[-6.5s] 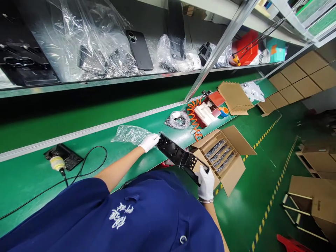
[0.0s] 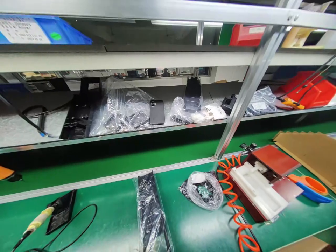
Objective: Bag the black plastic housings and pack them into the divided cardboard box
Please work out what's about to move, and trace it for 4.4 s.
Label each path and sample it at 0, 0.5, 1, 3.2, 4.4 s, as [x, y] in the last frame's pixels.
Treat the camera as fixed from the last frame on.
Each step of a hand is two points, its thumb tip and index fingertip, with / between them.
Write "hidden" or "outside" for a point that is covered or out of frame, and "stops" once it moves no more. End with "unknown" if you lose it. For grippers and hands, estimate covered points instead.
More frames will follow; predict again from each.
black plastic housing: [152, 216] [152, 216] [152, 216] hidden outside
clear plastic bag: [152, 216] [152, 216] [152, 216] hidden outside

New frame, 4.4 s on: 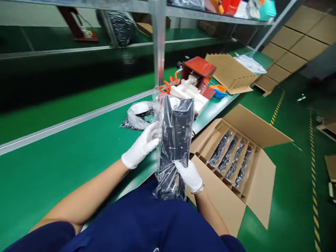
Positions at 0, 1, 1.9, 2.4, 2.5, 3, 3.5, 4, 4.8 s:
black plastic housing: [175, 146] [154, 144] [153, 139] [156, 128] [153, 129] [146, 145] stops
clear plastic bag: [174, 146] [155, 143] [153, 138] [156, 127] [152, 126] [145, 142] [146, 144] stops
left hand: [160, 141]/[163, 124] [137, 132]/[139, 123] [145, 139]/[143, 126] [154, 156]/[155, 149] [154, 156]/[156, 151] [123, 133]/[130, 129] [129, 137]/[134, 133] [129, 140]/[133, 135] [129, 136]/[133, 131]
right hand: [175, 161]/[172, 156] [151, 128]/[152, 121] [163, 160]/[163, 160] [160, 155]/[161, 156] [160, 157]/[162, 157] [161, 168]/[161, 165] [143, 137]/[145, 125] [140, 134]/[140, 132] [167, 170]/[169, 178]

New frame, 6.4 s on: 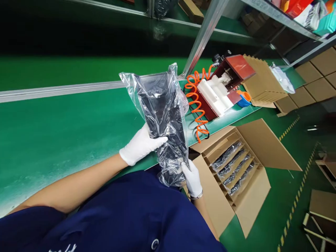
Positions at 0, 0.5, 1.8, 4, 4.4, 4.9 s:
black plastic housing: [166, 128] [172, 125] [170, 135] [225, 152] [222, 147] [220, 149]
clear plastic bag: [164, 125] [171, 121] [170, 133] [225, 152] [222, 147] [220, 149]
left hand: [170, 139]/[164, 123] [176, 150]/[173, 135] [173, 144]/[169, 130] [184, 160]/[186, 156] stops
right hand: [182, 162]/[179, 164] [183, 162]/[179, 162] [170, 127]/[175, 118] [227, 158]/[232, 157] [215, 149]/[214, 154] [228, 159]/[229, 156]

